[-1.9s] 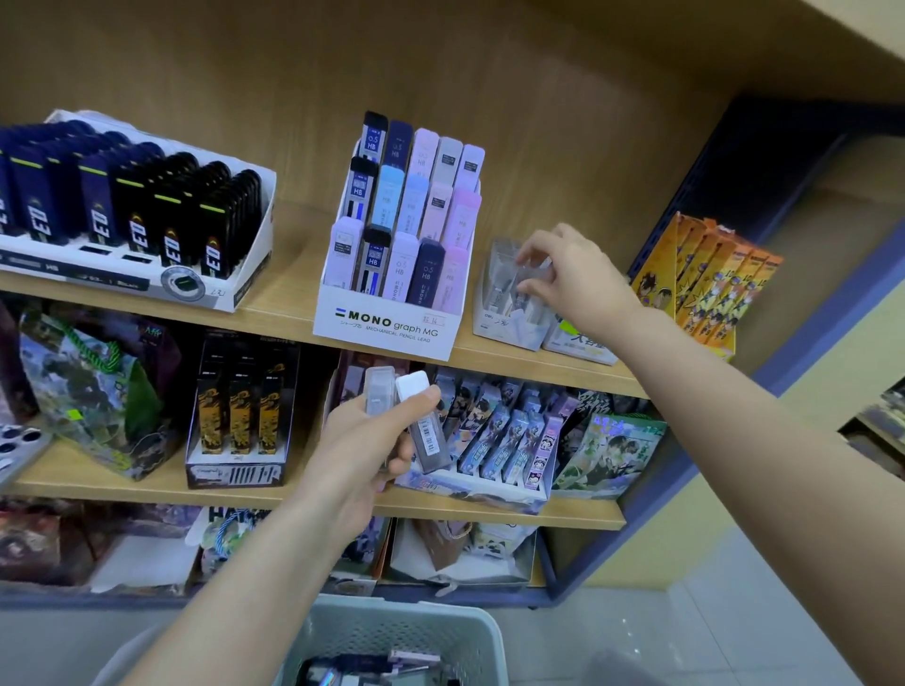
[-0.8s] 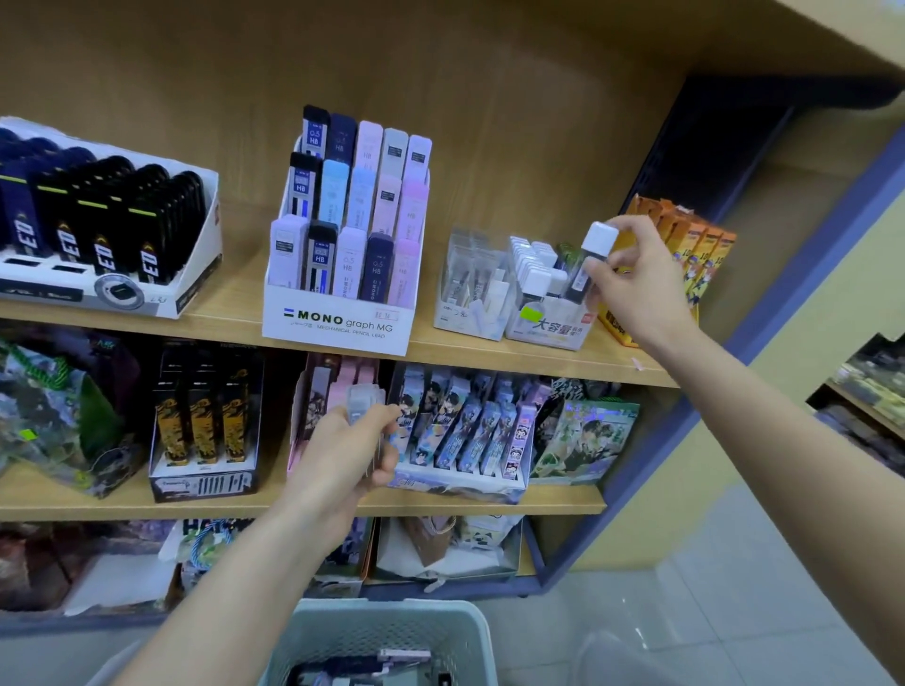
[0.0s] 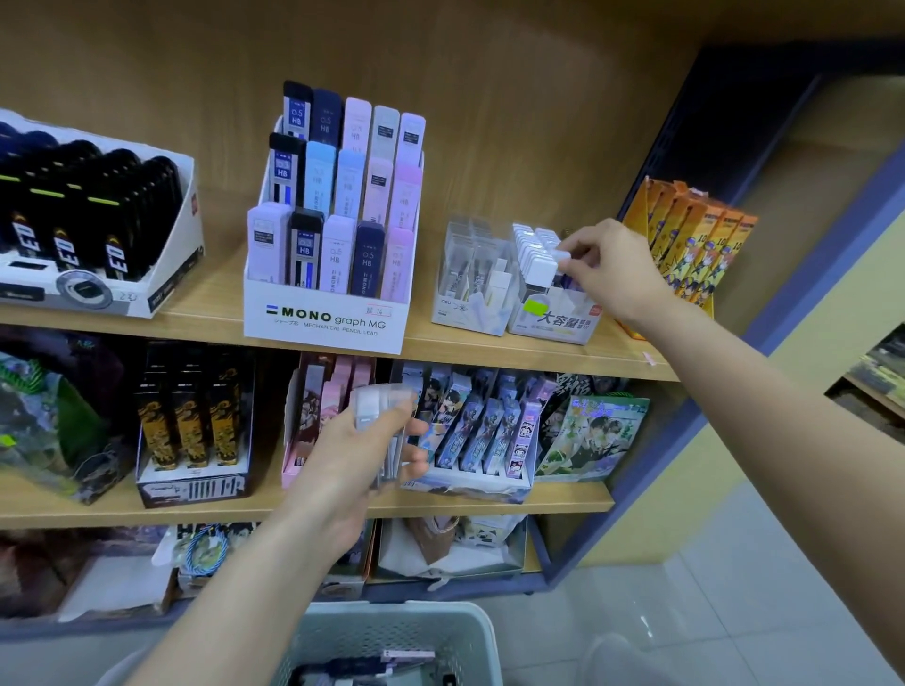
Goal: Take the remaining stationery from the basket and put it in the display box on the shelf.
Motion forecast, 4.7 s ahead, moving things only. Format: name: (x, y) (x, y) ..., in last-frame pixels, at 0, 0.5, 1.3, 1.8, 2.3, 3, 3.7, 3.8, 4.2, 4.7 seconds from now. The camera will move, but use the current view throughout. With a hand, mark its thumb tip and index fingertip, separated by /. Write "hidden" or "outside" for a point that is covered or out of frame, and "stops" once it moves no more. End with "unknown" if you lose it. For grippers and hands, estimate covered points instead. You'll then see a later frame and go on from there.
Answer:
clear lead case: (394, 429) (417, 426) (498, 291) (485, 270) hidden hidden hidden hidden hidden hidden
clear lead case: hidden (384, 419) (391, 416) (391, 405) (404, 416) (500, 266) hidden hidden hidden hidden
clear lead case: hidden hidden hidden (357, 411) (372, 416) (375, 401) (445, 382) (503, 298) (521, 220) (495, 238)
left hand: (414, 398)/(422, 408) (421, 406)/(430, 405) (417, 399)/(420, 416) (395, 385)/(402, 395) (406, 393)/(434, 405) (380, 379)/(387, 405) (419, 397)/(412, 387) (431, 338)/(434, 324) (500, 265)/(499, 229) (492, 277)/(496, 237)
right hand: (561, 256)/(558, 252) (547, 290)/(535, 286) (522, 265)/(526, 260) (478, 263)/(484, 249) (415, 390)/(416, 378) (486, 262)/(484, 249) (460, 371)/(455, 369) (540, 279)/(539, 274) (540, 185)/(533, 184) (494, 219)/(493, 216)

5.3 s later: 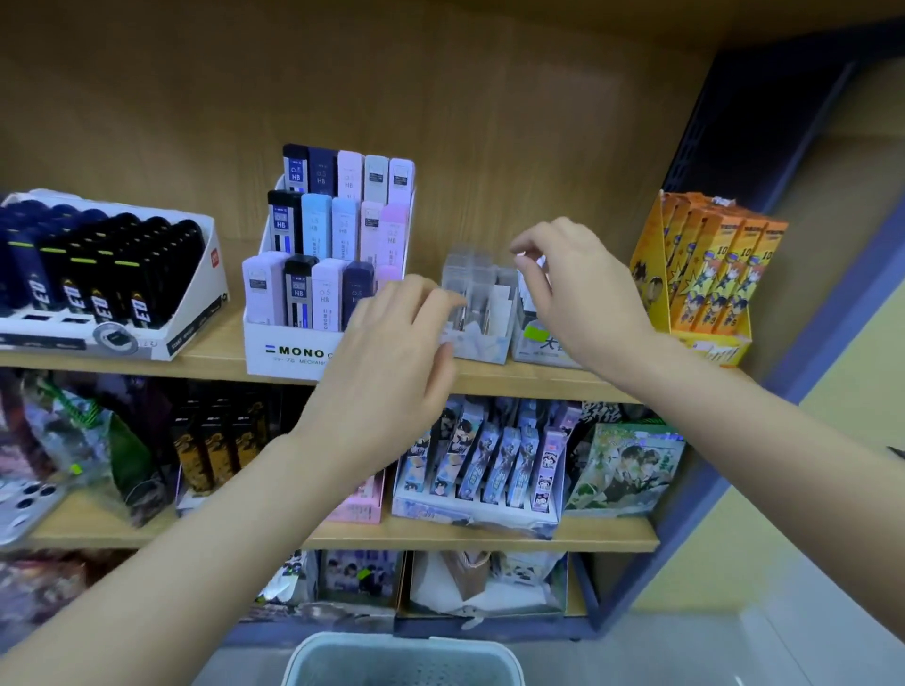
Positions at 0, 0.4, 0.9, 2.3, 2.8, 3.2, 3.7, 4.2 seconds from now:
black-capped striped MONO lead case: hidden outside outside outside outside outside outside (304, 645)
left hand: (440, 338)/(454, 303) (326, 625)/(330, 606) outside outside outside outside outside (281, 651)/outside
right hand: (521, 248)/(515, 240) (459, 586)/(455, 591) outside outside outside outside outside (293, 643)/(281, 654)

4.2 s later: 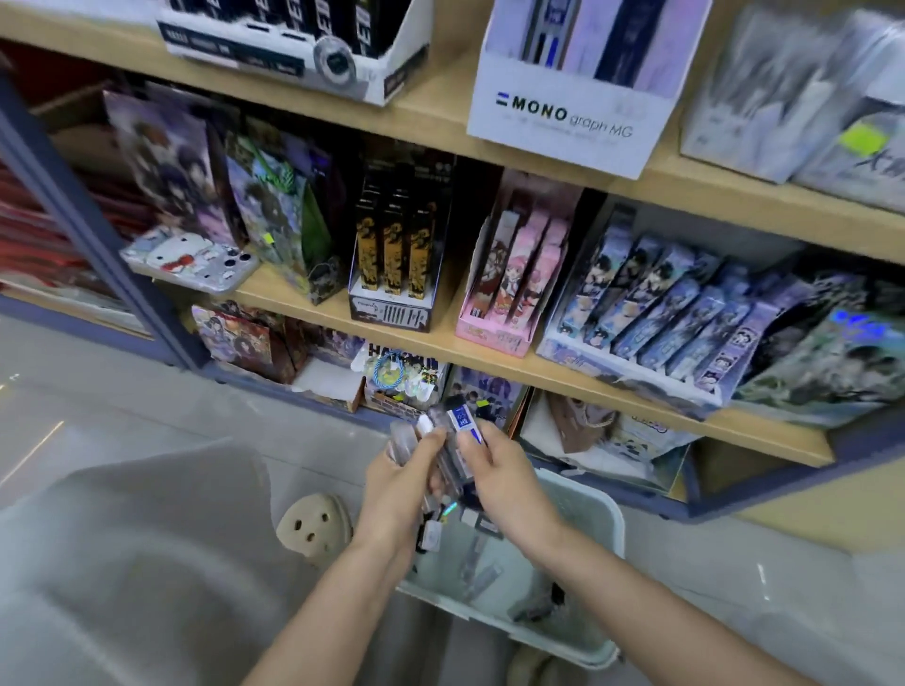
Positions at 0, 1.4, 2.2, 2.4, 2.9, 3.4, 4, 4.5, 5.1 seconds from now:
black-capped striped MONO lead case: (465, 430) outside (550, 9) stops
clear lead case: hidden (542, 215) (454, 188) (459, 191) (513, 195) (884, 57) (775, 47) hidden hidden
navy blue lead case: hidden hidden hidden hidden (497, 229) (543, 232) (574, 245) (573, 237) (621, 183)
white-capped grey lead case marked 100: hidden hidden hidden hidden (470, 214) (517, 230) (548, 243) (547, 237) (505, 222)
left hand: (443, 429)/(438, 452) (539, 178)/(510, 207) (445, 147)/(430, 176) (449, 151)/(431, 179) (493, 161)/(475, 194) (537, 194)/(520, 212) (571, 206)/(552, 221) (567, 198)/(548, 217) (511, 172)/(529, 183)
right hand: (454, 426)/(443, 431) outside outside outside (507, 218)/(507, 204) (830, 80)/(886, 42) (767, 12)/outside (780, 34)/(757, 22) (579, 206)/(619, 152)

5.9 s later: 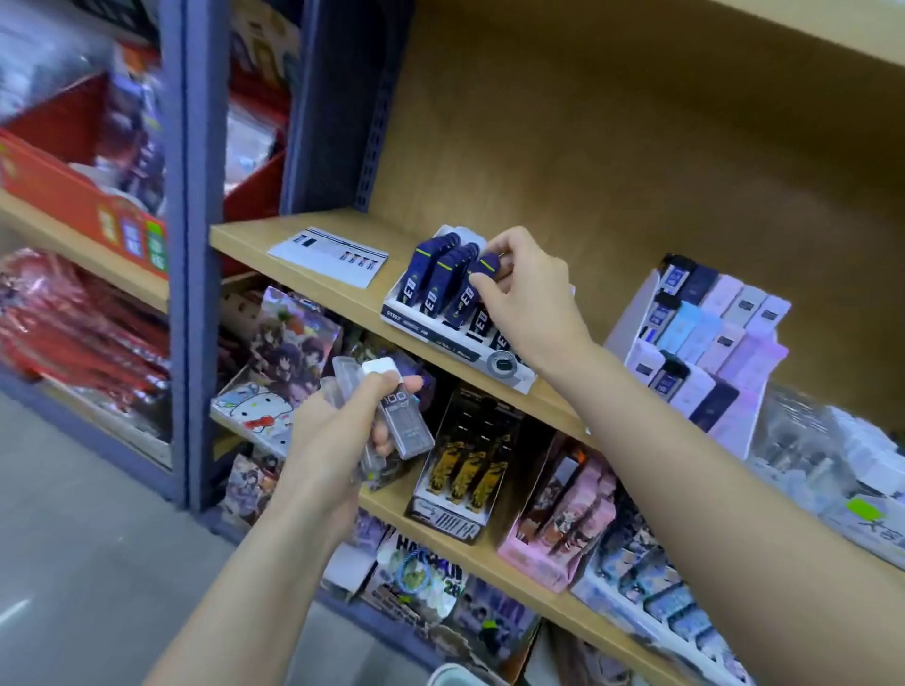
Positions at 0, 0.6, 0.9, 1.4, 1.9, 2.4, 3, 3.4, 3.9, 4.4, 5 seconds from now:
white-capped grey lead case marked 100: (399, 409) (389, 397) (409, 388) (602, 458) outside (904, 480) hidden hidden hidden hidden hidden
clear lead case: (349, 385) (339, 375) (351, 376) (504, 465) (672, 546) (707, 559) (759, 583) (888, 527) (847, 408) (854, 410) hidden
clear lead case: hidden hidden hidden hidden hidden (692, 530) (732, 550) (728, 563) (714, 546) (701, 535) (706, 533)
clear lead case: hidden hidden hidden hidden hidden (669, 542) (704, 561) (698, 563) (682, 540) (671, 532) (670, 528)
left hand: (394, 368)/(419, 373) (383, 361)/(370, 379) (405, 358)/(393, 361) (537, 439)/(518, 454) (695, 513)/(703, 547) (730, 530)/(721, 544) (781, 559)/(759, 569) (753, 551)/(761, 569) (730, 537)/(725, 545) (719, 525)/(714, 535) (726, 524)/(710, 533)
right hand: (474, 270)/(479, 260) (458, 286)/(461, 282) (443, 291)/(439, 294) (612, 414)/(607, 415) outside (899, 464)/(895, 452) (822, 536)/(816, 535) outside (866, 390)/(864, 387) (878, 386)/(877, 383) (833, 394)/(834, 368)

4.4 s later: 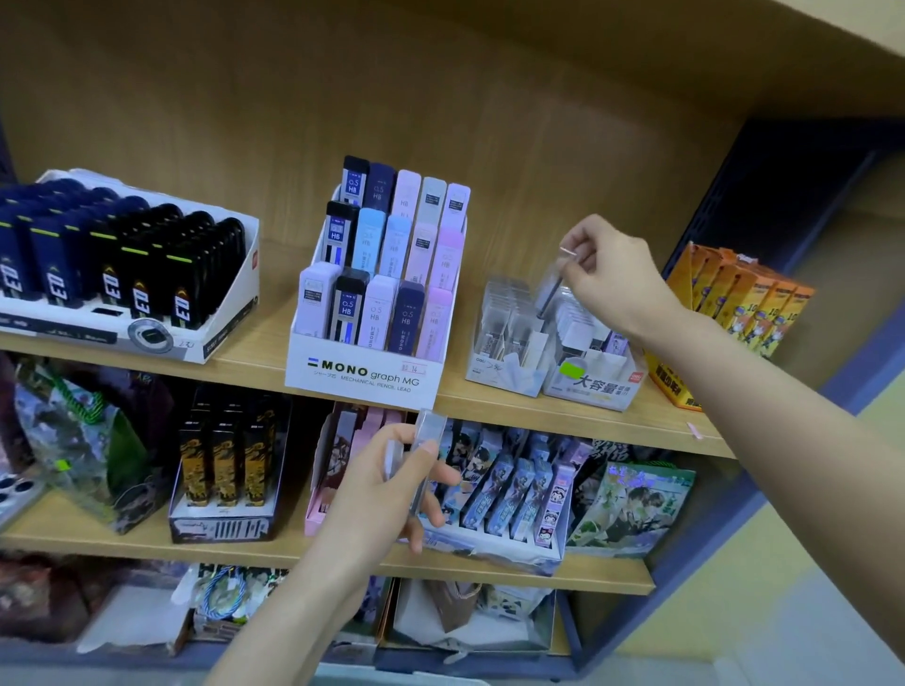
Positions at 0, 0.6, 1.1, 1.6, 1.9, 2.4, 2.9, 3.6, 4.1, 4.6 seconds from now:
clear lead case: (423, 453) (423, 450) (451, 434) (560, 286) (536, 300) hidden hidden hidden hidden hidden
clear lead case: (393, 461) (387, 459) (394, 462) (400, 442) (412, 453) (437, 442) (602, 287) (542, 300) hidden hidden
left hand: (434, 437)/(439, 447) (435, 435)/(433, 448) (453, 438)/(450, 438) (418, 415)/(420, 450) (416, 412)/(422, 433) (447, 444)/(454, 442) (526, 327)/(542, 313) (530, 335)/(547, 293) (432, 554)/(440, 528) outside
right hand: (563, 254)/(563, 251) (544, 273)/(543, 247) (461, 427)/(459, 427) (573, 257)/(575, 253) (540, 289)/(535, 283) (474, 366)/(468, 372) (636, 267)/(621, 255) (533, 289)/(532, 289) (534, 485)/(527, 479) outside

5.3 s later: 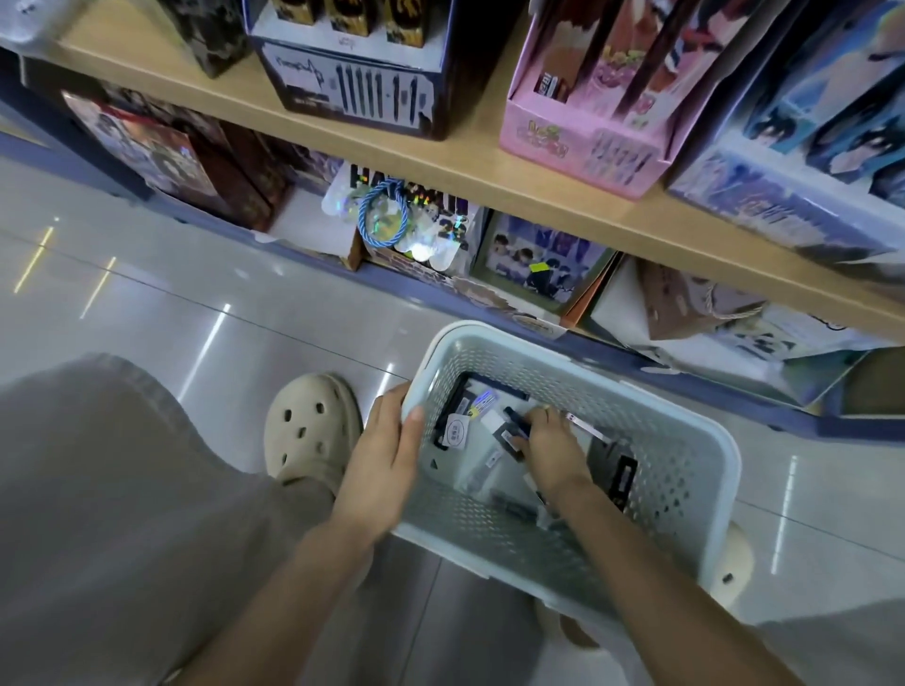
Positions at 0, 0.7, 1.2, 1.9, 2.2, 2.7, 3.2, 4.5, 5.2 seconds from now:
purple lead case with green top: hidden (446, 412) (369, 380) (372, 388) (372, 387) (378, 398) (420, 439) hidden hidden
white-capped grey lead case: hidden hidden (495, 431) (544, 437) (543, 438) (540, 439) (535, 441) hidden hidden
bunch of translucent lead cases: hidden hidden hidden (540, 492) (528, 490) (525, 505) (498, 455) hidden hidden
left hand: (420, 401)/(425, 381) (456, 412)/(463, 421) (375, 380)/(384, 399) (380, 387)/(389, 405) (380, 385)/(389, 403) (385, 397)/(395, 415) (457, 434)/(468, 446) unknown
right hand: (522, 431)/(528, 408) (490, 389)/(474, 407) (495, 432)/(505, 427) (532, 442)/(533, 446) (526, 493)/(534, 472) (517, 518)/(519, 489) (490, 428)/(477, 430) unknown

